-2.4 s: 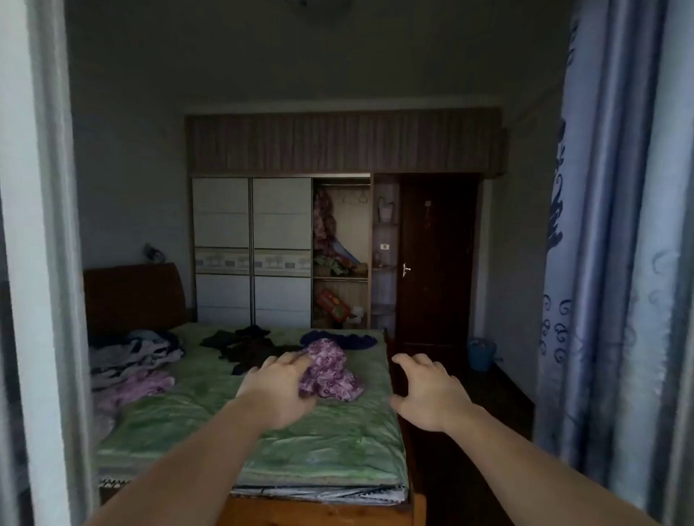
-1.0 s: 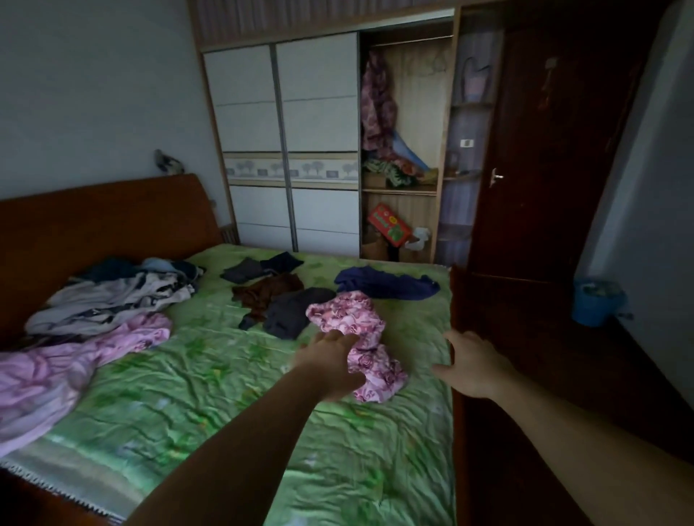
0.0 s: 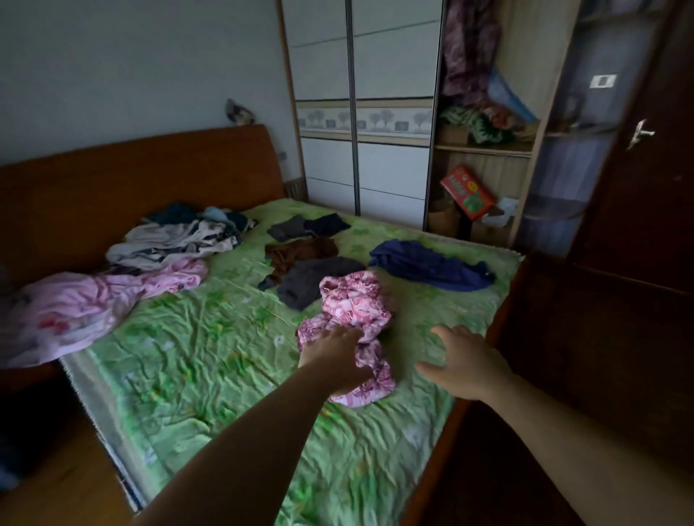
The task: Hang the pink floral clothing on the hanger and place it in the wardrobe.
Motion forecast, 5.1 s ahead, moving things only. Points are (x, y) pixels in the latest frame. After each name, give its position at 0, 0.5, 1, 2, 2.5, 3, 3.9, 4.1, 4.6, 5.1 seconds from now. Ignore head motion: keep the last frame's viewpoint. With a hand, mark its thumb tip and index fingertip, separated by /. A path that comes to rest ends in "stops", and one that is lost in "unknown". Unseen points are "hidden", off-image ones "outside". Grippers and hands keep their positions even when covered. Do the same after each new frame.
pink floral pants: (354, 321) (354, 321) (354, 321) (362, 308) (360, 333) (363, 321) (392, 198) (423, 173) (520, 127) (569, 99)
left hand: (371, 368)/(365, 326) (403, 319)/(387, 295) (377, 263)/(362, 250) (359, 270)/(339, 266) (347, 289)/(330, 290) (337, 262)/(341, 267) (405, 117)/(402, 117) (446, 97)/(423, 94) (542, 98)/(529, 93) (584, 73)/(560, 72)
right hand: (413, 360)/(432, 324) (440, 312)/(443, 284) (410, 254)/(409, 237) (363, 256)/(353, 249) (353, 293)/(336, 289) (346, 273)/(336, 273) (403, 156)/(398, 152) (435, 121)/(429, 123) (534, 67)/(521, 79) (602, 57)/(581, 68)

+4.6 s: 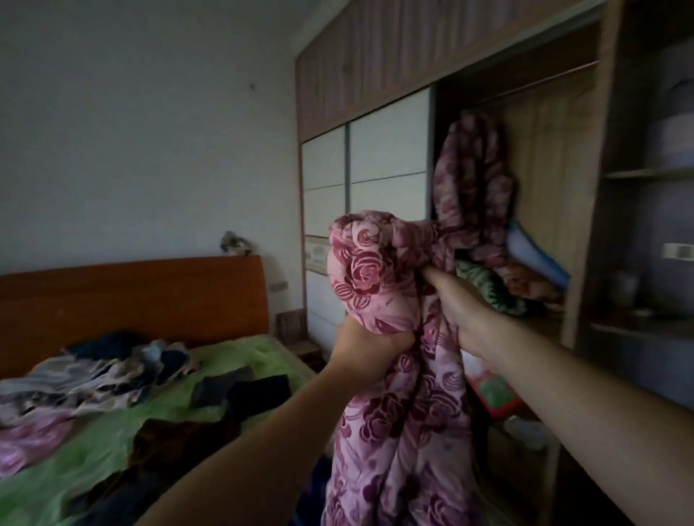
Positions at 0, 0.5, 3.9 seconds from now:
pink floral pants: (399, 380) (580, 310) (482, 174)
left hand: (414, 340)/(400, 318) (567, 276)/(525, 264) (486, 173)/(481, 169)
right hand: (404, 266)/(402, 279) (596, 253)/(569, 260) (543, 117)/(547, 115)

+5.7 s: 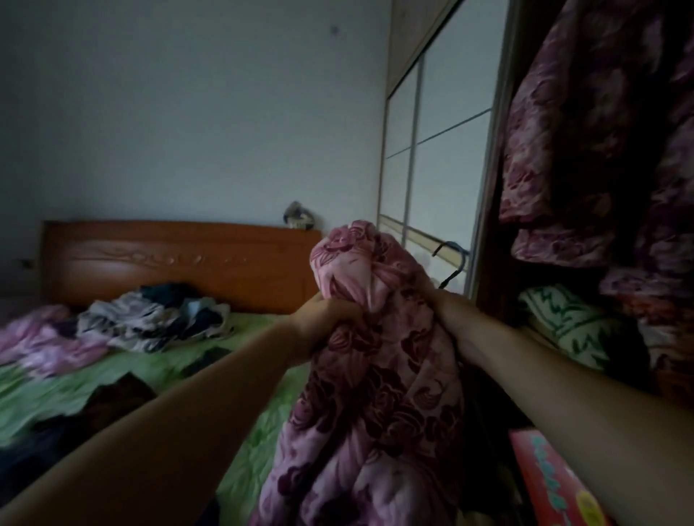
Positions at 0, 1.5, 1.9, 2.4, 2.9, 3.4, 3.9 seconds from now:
pink floral pants: (374, 385) outside outside outside outside outside outside
blue wire hanger: (450, 277) (39, 392) outside outside outside (3, 426) (33, 441)
left hand: (363, 332)/(379, 324) outside outside outside outside outside outside
right hand: (395, 267)/(395, 294) outside/(24, 410) outside (52, 305)/outside (18, 309)/outside (65, 436)/(1, 485) (55, 431)/(44, 472)

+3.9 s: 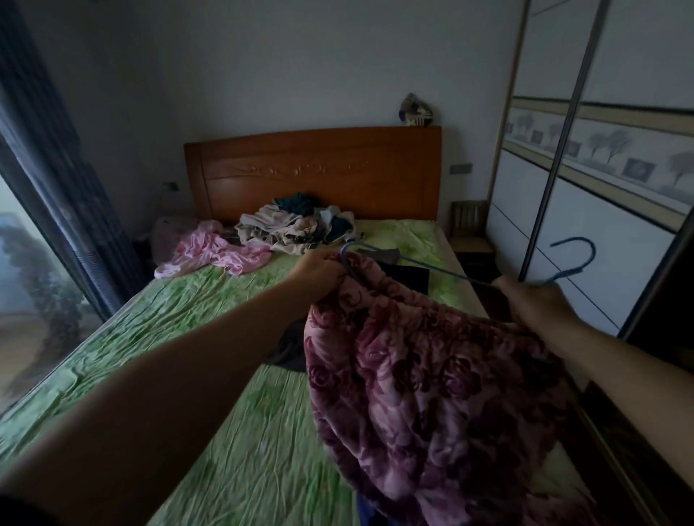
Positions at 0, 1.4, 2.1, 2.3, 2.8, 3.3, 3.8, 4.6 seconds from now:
pink floral pants: (428, 401) (571, 402) (662, 413) (650, 403) (587, 366) outside hidden hidden
blue wire hanger: (477, 284) (559, 210) (621, 149) (609, 120) (581, 98) outside hidden hidden
left hand: (346, 269)/(359, 268) (429, 232)/(406, 250) (554, 162)/(533, 193) (530, 135)/(507, 162) (532, 115)/(524, 130) unknown
right hand: (493, 277)/(511, 303) (523, 187)/(605, 206) (581, 131)/(600, 136) outside/(672, 214) outside outside unknown

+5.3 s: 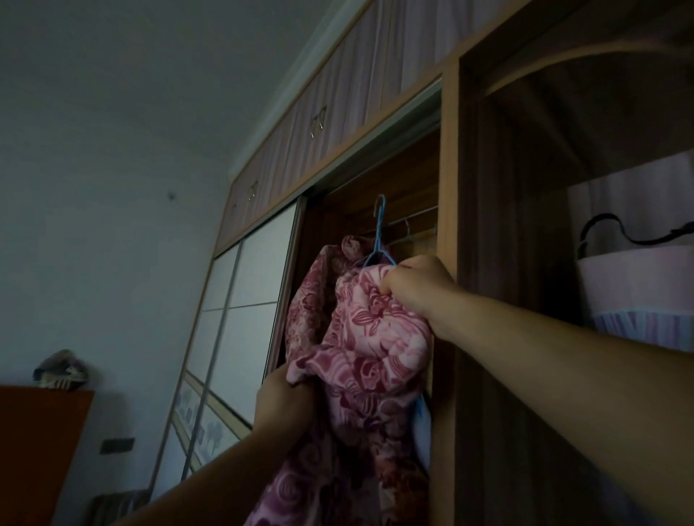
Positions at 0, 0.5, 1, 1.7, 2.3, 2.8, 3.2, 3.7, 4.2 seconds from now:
pink floral pants: (363, 380) (378, 342) (406, 339) (434, 296) (449, 296) (459, 286) (456, 288) (425, 295) (407, 307)
blue wire hanger: (378, 252) (391, 250) (406, 260) (422, 224) (426, 232) (441, 218) (424, 221) (403, 228) (380, 236)
left hand: (307, 376)/(320, 374) (345, 327)/(354, 326) (367, 331)/(378, 330) (381, 299)/(390, 297) (402, 303)/(400, 304) (412, 293)/(410, 293) (411, 294)/(411, 294) (384, 302)/(382, 301) (376, 318)/(375, 320)
right hand: (380, 278)/(380, 277) (368, 268)/(378, 264) (380, 283)/(391, 278) (389, 255)/(401, 246) (400, 256)/(406, 251) (420, 243)/(421, 240) (405, 243)/(408, 243) (385, 253)/(392, 250) (360, 260)/(364, 263)

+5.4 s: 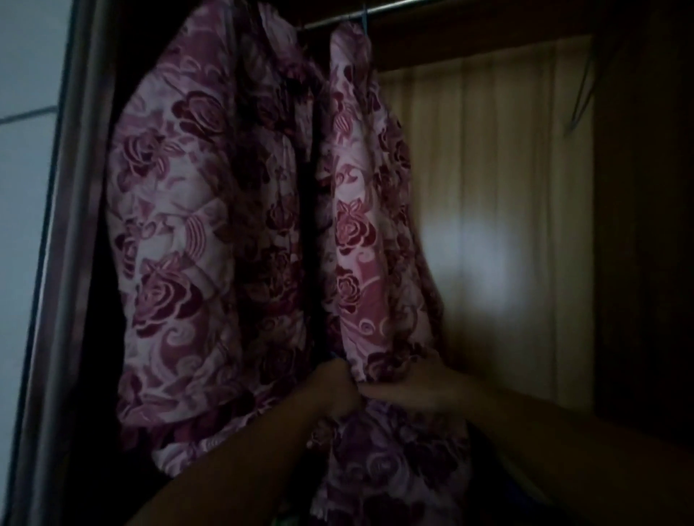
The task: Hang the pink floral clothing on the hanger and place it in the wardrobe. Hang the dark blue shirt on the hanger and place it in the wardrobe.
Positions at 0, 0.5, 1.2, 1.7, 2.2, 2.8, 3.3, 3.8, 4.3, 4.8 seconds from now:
pink floral pants: (380, 282) (375, 283) (368, 177) stops
teal wire hanger: (586, 87) (586, 87) (586, 87) (586, 87) (608, 28) (566, 30) (493, 213) (537, 345) (473, 365) outside
left hand: (366, 397)/(357, 387) (353, 328)/(348, 316) (514, 180)/(515, 205) (604, 118)/(567, 87) (572, 146)/(550, 108) (549, 156)/(529, 119) (524, 204)/(506, 184) (447, 379)/(433, 336) (437, 508)/(394, 432) unknown

